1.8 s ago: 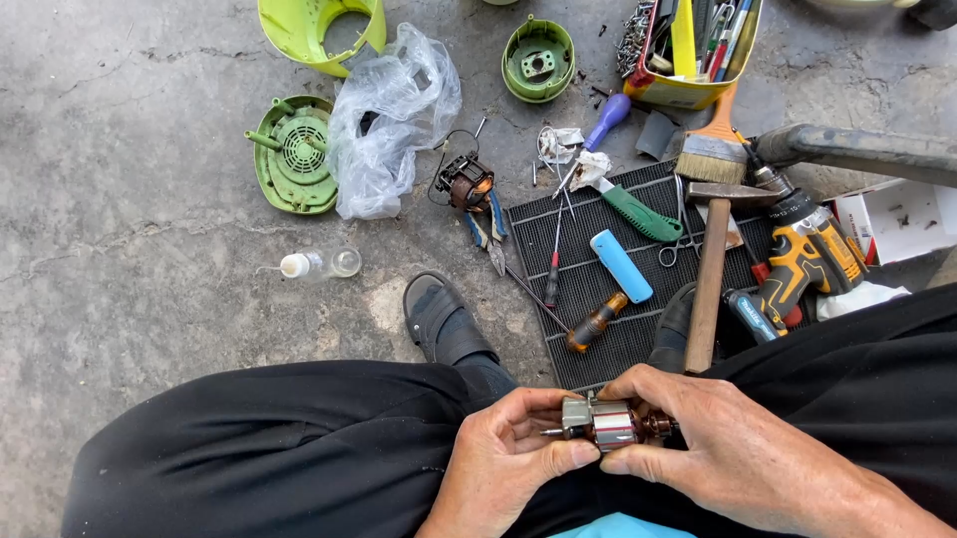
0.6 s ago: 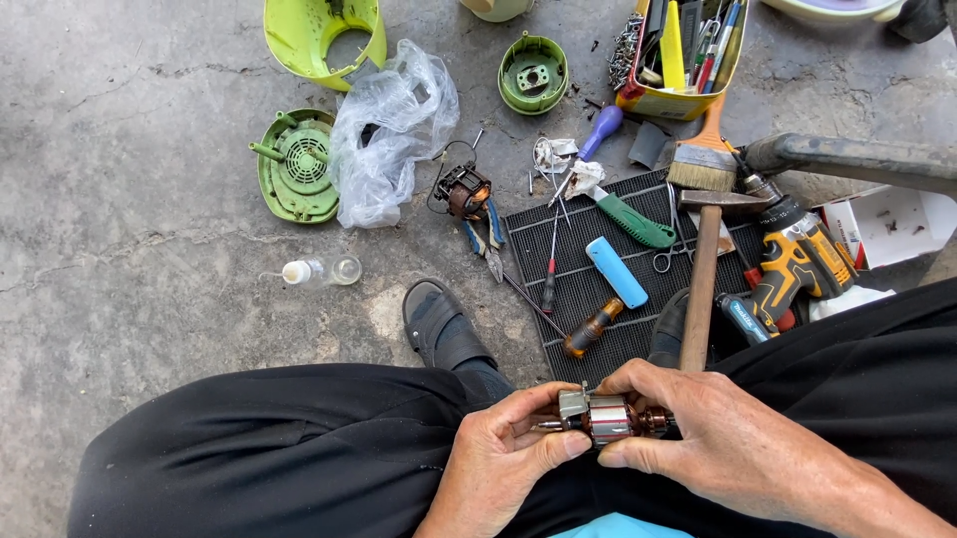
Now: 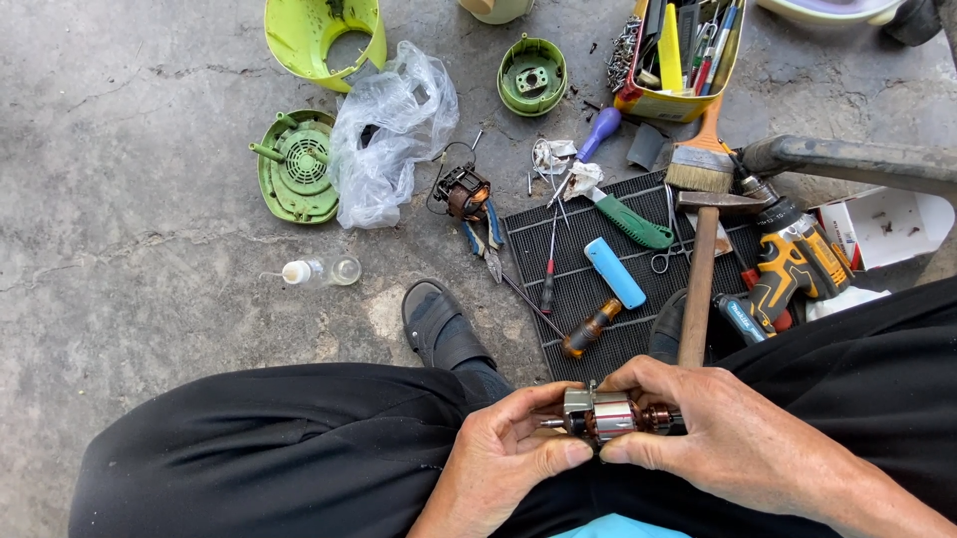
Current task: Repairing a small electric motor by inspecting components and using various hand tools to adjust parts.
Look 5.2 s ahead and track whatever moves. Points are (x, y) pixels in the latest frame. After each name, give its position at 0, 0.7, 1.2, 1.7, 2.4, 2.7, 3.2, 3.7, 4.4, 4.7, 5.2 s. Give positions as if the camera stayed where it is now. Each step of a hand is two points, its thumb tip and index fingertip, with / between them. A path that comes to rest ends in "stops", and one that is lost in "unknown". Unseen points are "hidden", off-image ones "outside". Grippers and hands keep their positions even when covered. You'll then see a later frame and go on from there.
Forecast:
motor rotor with metal bracket: (607, 415) (601, 348) (546, 288) (497, 245) (459, 150) (482, 161) (473, 131) (399, 144) (384, 179) (350, 175) (353, 151)
hammer with wooden handle: (701, 266) (701, 266) (701, 266) (721, 279) (710, 283) (692, 238) (561, 152) (520, 177) (488, 173) stops
motor stator with copper coils: (462, 191) (462, 191) (462, 191) (462, 191) (462, 191) (462, 191) (462, 191) (462, 191) (462, 191) (373, 102) (362, 193)
left hand: (577, 457)/(576, 393) (613, 408)/(584, 315) (571, 295)/(554, 261) (499, 238)/(513, 233) (484, 148)/(475, 159) (501, 155)/(501, 160) (484, 130)/(480, 148) (393, 139)/(415, 146) (379, 177)/(378, 174) (338, 177)/(344, 172) (345, 157)/(352, 148)
right hand: (612, 456)/(606, 418) (602, 332)/(620, 343) (580, 286)/(593, 260) (696, 229)/(699, 225) (714, 268)/(725, 271) (677, 257)/(701, 250) (554, 192)/(555, 190) (520, 215)/(527, 207) (475, 212)/(509, 174) (443, 221)/(464, 168) (410, 272)/(399, 224)

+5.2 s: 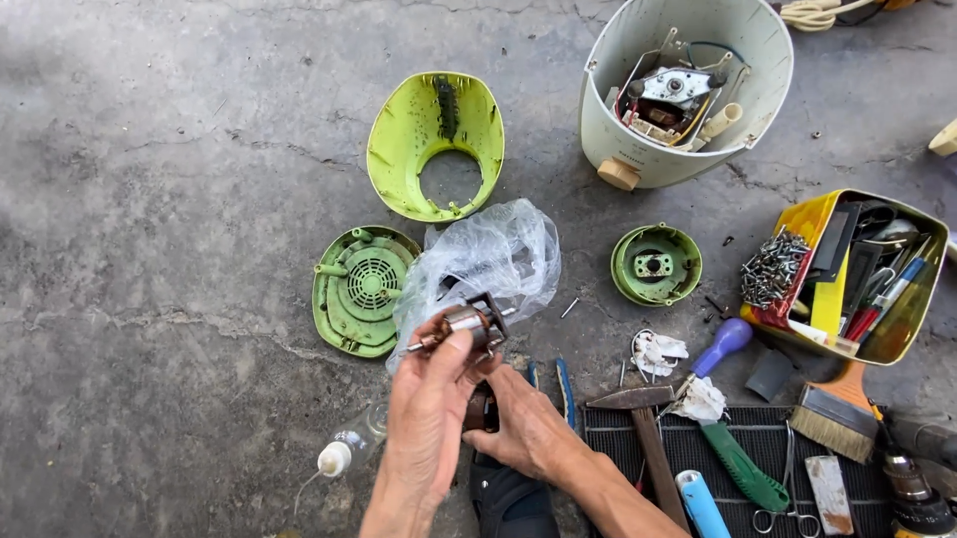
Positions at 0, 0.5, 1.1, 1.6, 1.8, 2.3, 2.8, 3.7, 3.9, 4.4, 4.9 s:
motor rotor with metal bracket: (468, 326) (529, 337) (557, 339) (563, 342) (563, 344) stops
hammer with wooden handle: (653, 453) (653, 453) (674, 444) (690, 401) (677, 392) (665, 386) (669, 387) (689, 392) (713, 393) (728, 394) (708, 390)
left hand: (463, 344)/(463, 310) (537, 351)/(526, 320) (574, 350)/(553, 325) (588, 368)/(566, 313) (588, 369)/(564, 316) (594, 369)/(558, 317) (591, 380)/(567, 323) stops
right hand: (477, 440)/(474, 369) (494, 421)/(495, 374) (649, 454)/(666, 427) (636, 403)/(658, 373) (622, 393)/(638, 361) (616, 393)/(632, 357) (617, 392)/(630, 360) (619, 399)/(635, 364) (626, 397)/(642, 362) (625, 396)/(646, 359) (620, 393)/(637, 359)

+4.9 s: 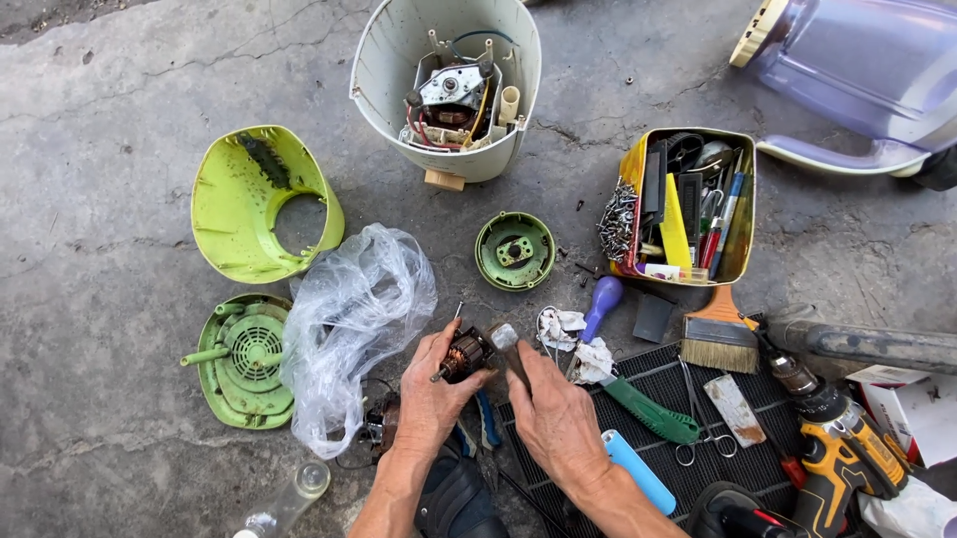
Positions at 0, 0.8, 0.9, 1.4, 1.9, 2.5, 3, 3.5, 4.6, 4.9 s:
hammer with wooden handle: (519, 374) (522, 368) (525, 374) (514, 374) (517, 374) (532, 377) (536, 385) (526, 363) stops
left hand: (490, 379)/(461, 321) (488, 378)/(461, 323) (490, 380)/(461, 322) (488, 378)/(461, 324) (489, 377)/(460, 321) (490, 370)/(456, 320) (461, 329)/(457, 328) (492, 366)/(446, 308) (488, 377)/(447, 314) (487, 379)/(457, 308)
right hand: (514, 380)/(522, 342) (515, 374)/(525, 338) (513, 379)/(523, 342) (509, 379)/(514, 342) (510, 378)/(519, 340) (524, 384)/(535, 350) (523, 394)/(526, 366) (516, 370)/(516, 342) (511, 374)/(505, 350) (512, 372)/(504, 351)

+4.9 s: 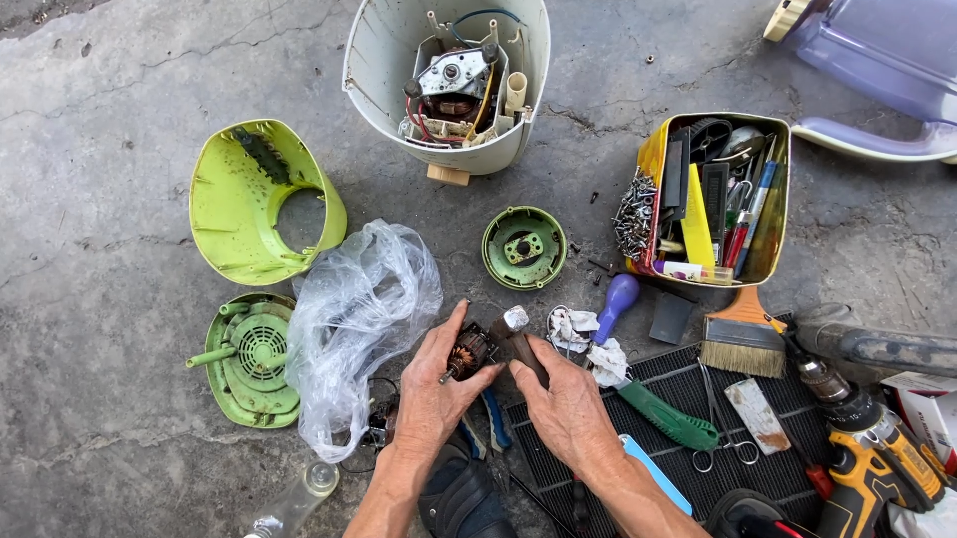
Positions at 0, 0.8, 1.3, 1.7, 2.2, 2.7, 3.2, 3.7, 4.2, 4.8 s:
left hand: (497, 376)/(466, 303) (493, 375)/(457, 302) (490, 375)/(456, 302) (492, 374)/(455, 301) (494, 375)/(454, 302) (492, 376)/(458, 303) (494, 372)/(461, 316) (492, 370)/(453, 318) (494, 370)/(457, 311) (494, 373)/(459, 311)
right hand: (522, 371)/(515, 347) (511, 378)/(521, 335) stops

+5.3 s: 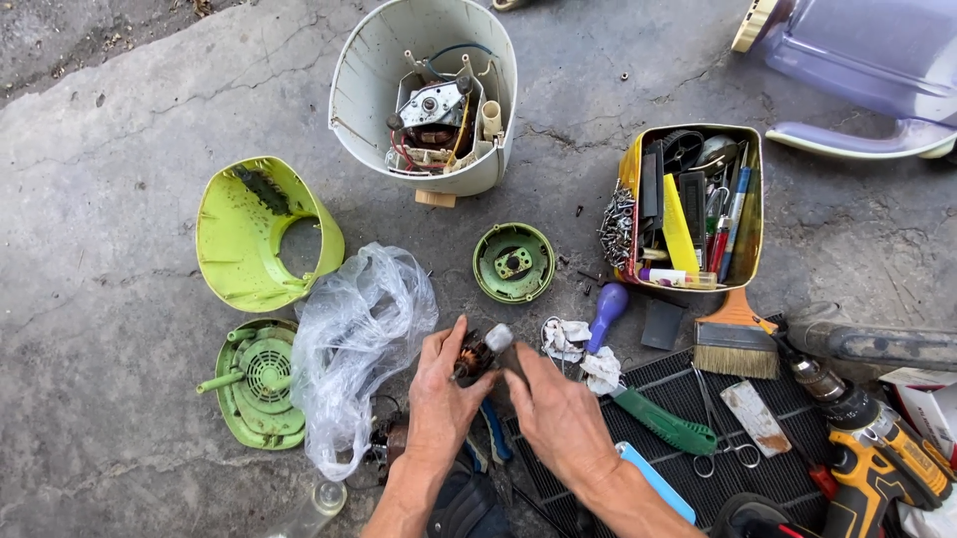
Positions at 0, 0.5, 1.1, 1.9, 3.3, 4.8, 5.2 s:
motor rotor with metal bracket: (473, 360) (467, 359) (449, 367) (444, 442) (457, 444) (459, 462) (467, 456)
hammer with wooden handle: (516, 374) (523, 370) (531, 388) (522, 391) stops
left hand: (493, 379)/(464, 319) (494, 377)/(462, 318) (487, 381)/(443, 325) (490, 485)/(428, 387) (456, 480)/(470, 423) (499, 476)/(480, 461) (496, 475)/(468, 459)
right hand: (515, 379)/(517, 343) (516, 377)/(528, 343) (525, 395)/(538, 356) (493, 427)/(474, 434) (482, 467)/(468, 439) (471, 487)/(458, 448) (480, 477)/(465, 446)

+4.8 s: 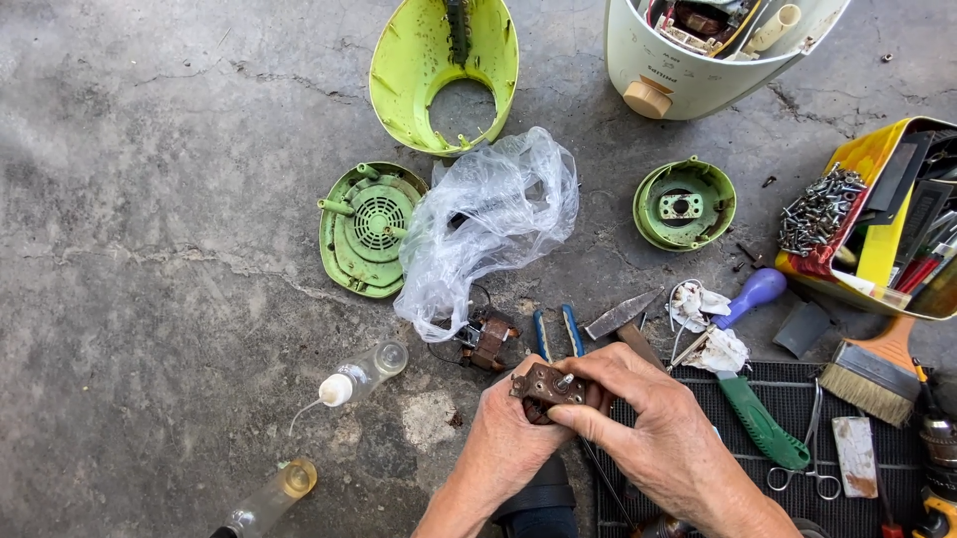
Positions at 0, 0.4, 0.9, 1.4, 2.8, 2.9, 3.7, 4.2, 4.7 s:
motor rotor with metal bracket: (550, 392) (554, 390) (554, 396) (550, 409) (559, 391) (558, 403) (564, 406) (560, 400) (563, 388)
left hand: (588, 421)/(568, 399) (580, 419)/(549, 394) (584, 426)/(567, 405) (570, 462)/(577, 424) (585, 431)/(589, 404) (589, 459)/(599, 425) (583, 475)/(586, 444) (573, 444)/(574, 436) (585, 408)/(571, 407)
right hand: (563, 419)/(555, 377) (570, 414)/(555, 379) (558, 423)/(547, 383) (561, 441)/(541, 395) (569, 413)/(558, 381) (569, 421)/(555, 395) (576, 422)/(565, 392) (569, 417)/(568, 392) (570, 408)/(568, 379)

